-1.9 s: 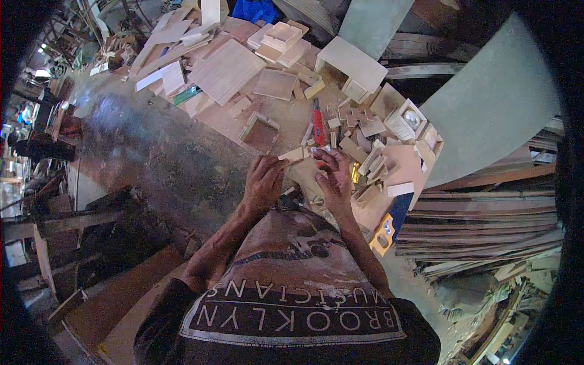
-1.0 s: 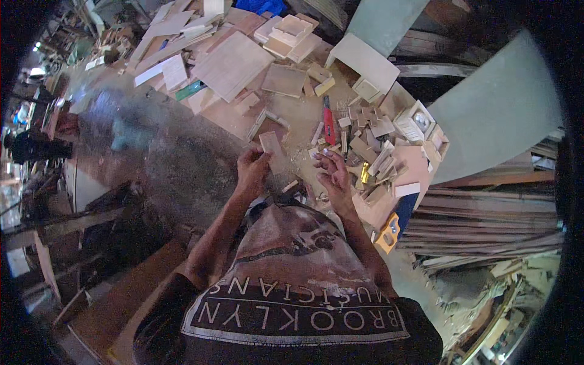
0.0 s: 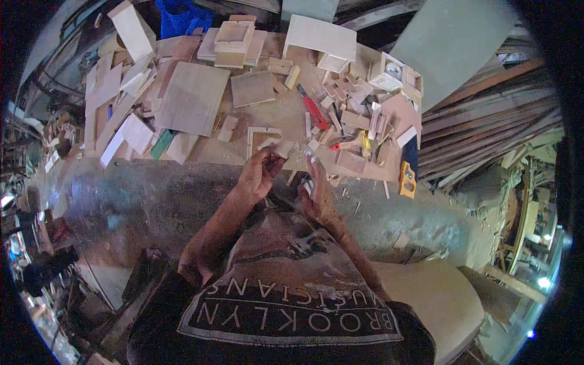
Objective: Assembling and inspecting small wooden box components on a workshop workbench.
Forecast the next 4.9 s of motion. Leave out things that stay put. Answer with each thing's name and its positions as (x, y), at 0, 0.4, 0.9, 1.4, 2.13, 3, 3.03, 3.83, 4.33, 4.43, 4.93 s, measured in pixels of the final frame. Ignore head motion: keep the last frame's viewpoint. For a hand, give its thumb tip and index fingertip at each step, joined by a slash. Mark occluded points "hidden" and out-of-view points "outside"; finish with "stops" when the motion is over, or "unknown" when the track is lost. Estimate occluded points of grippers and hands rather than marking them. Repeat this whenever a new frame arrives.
small rectangular plywood piece: (278, 148) (273, 156) (260, 165) (250, 169) (271, 163) (287, 168) (288, 169) (295, 167) (289, 170) (288, 171) (284, 171)
left hand: (268, 149)/(274, 148) (263, 153)/(270, 152) (252, 163)/(257, 162) (243, 170)/(247, 166) (266, 164)/(269, 165) (282, 172)/(284, 170) (283, 172)/(285, 170) (290, 169)/(293, 170) (285, 173)/(288, 173) (284, 173)/(287, 174) (285, 174)/(280, 171)
right hand: (303, 185)/(311, 158) (289, 188)/(294, 160) (282, 196)/(275, 173) (284, 193)/(270, 175) (309, 195)/(302, 163) (335, 194)/(330, 156) (337, 194)/(329, 157) (338, 183)/(334, 162) (334, 183)/(314, 171) (332, 183)/(312, 174) (324, 191)/(310, 182)

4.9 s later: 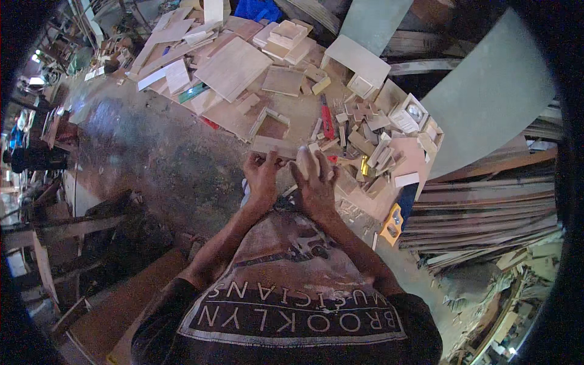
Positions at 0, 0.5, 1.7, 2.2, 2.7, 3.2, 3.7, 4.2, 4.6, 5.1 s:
left hand: (273, 150)/(271, 148) (270, 153)/(267, 152) (282, 141)/(278, 143) (285, 140)/(279, 141) (287, 138)/(282, 140) (285, 140)/(280, 141) (275, 147)/(275, 143) (276, 150)/(274, 145) (274, 152)/(269, 141) (271, 142)/(269, 138)
right hand: (301, 182)/(292, 167) (325, 179)/(321, 156) (338, 183)/(340, 168) (339, 184)/(341, 169) (339, 185)/(341, 169) (312, 140)/(313, 130) (295, 128)/(297, 118) (293, 131)/(294, 121) stops

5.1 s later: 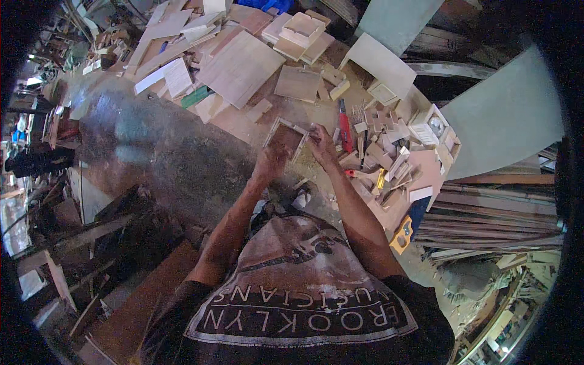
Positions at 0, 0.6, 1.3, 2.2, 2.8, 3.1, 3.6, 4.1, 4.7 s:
left hand: (285, 152)/(282, 147) (281, 124)/(282, 119) (281, 123)/(281, 119) (281, 123)/(281, 125) (282, 123)/(279, 128) (282, 122)/(279, 126) (280, 125)/(280, 121) (268, 154)/(263, 141) (267, 155)/(267, 145)
right hand: (305, 137)/(311, 126) (310, 144)/(317, 139) (310, 142)/(318, 139) (308, 142)/(313, 141) (310, 142)/(313, 140) (309, 142)/(312, 140) (311, 143)/(316, 140) (291, 164)/(301, 160) (296, 164)/(302, 163)

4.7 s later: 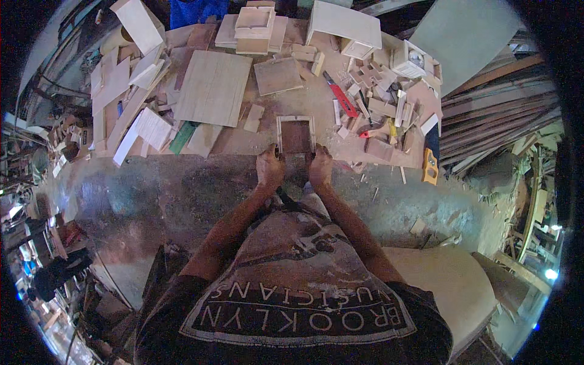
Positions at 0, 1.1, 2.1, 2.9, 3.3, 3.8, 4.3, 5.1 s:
left hand: (281, 156)/(276, 148) (280, 150)/(274, 144) (284, 132)/(276, 122) (256, 144)/(255, 138) (244, 176)/(243, 171) (283, 198)/(274, 197) (294, 220)/(288, 224) (298, 227)/(293, 232)
right hand: (312, 152)/(315, 148) (311, 152)/(319, 145) (316, 133)/(317, 126) (348, 143)/(360, 132) (390, 130)/(399, 120) (411, 70)/(415, 65) (396, 53)/(400, 57) (397, 53)/(403, 62)

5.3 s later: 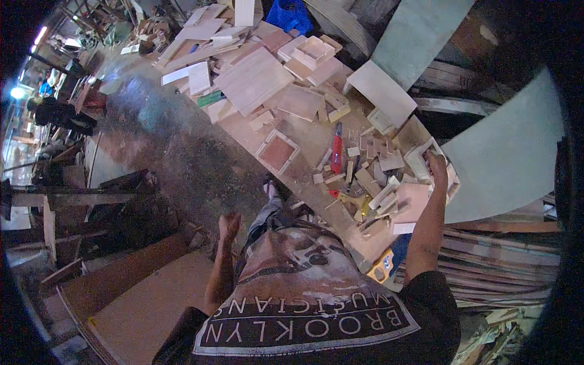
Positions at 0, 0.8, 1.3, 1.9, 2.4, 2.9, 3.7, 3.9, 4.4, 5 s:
small rectangular plywood piece: (261, 120) (260, 119) (244, 151) (315, 212) (309, 224) (274, 219) (247, 209) (249, 208) (251, 211) (270, 218)
left hand: (239, 215)/(235, 218) (257, 133)/(267, 121) (234, 152)/(244, 148) (306, 217)/(311, 202) (300, 222)/(307, 207) (282, 227)/(283, 195) (244, 208)/(273, 194) (241, 206)/(275, 195) (243, 206)/(271, 200) (255, 220)/(277, 208)
right hand: (427, 150)/(428, 163) (436, 173)/(433, 176) (387, 159)/(398, 147) (334, 197)/(356, 179) (317, 230)/(355, 213) (284, 225)/(317, 210) (275, 212)/(293, 176) (279, 206)/(299, 172) (275, 204)/(325, 174) (296, 207)/(341, 188)

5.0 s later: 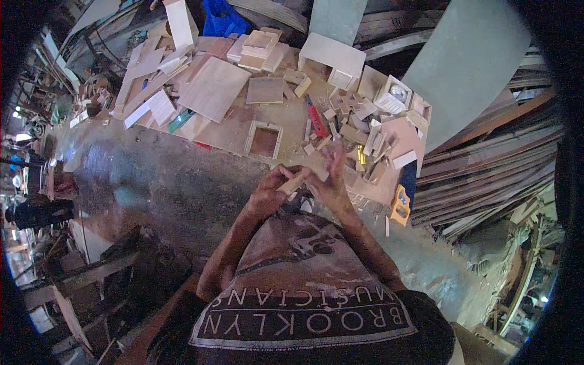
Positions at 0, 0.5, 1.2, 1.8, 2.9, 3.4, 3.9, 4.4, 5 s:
small rectangular plywood piece: (293, 183) (296, 179) (295, 179) (297, 177) (288, 172) (292, 174) (290, 169) (292, 168) (293, 164)
left hand: (278, 195)/(292, 178) (292, 198)/(296, 170) (296, 201)/(294, 161) (299, 197)/(295, 161) (289, 195)/(286, 153) (293, 199)/(292, 158) (290, 191)/(288, 153) (293, 188)/(287, 150) (295, 185)/(291, 151)
right hand: (307, 172)/(338, 140) (307, 182)/(334, 145) (315, 185)/(309, 157) (316, 186)/(308, 170) (317, 189)/(323, 152) (317, 195)/(313, 159) (310, 198)/(313, 167) (315, 184)/(313, 157) (321, 185)/(304, 161)

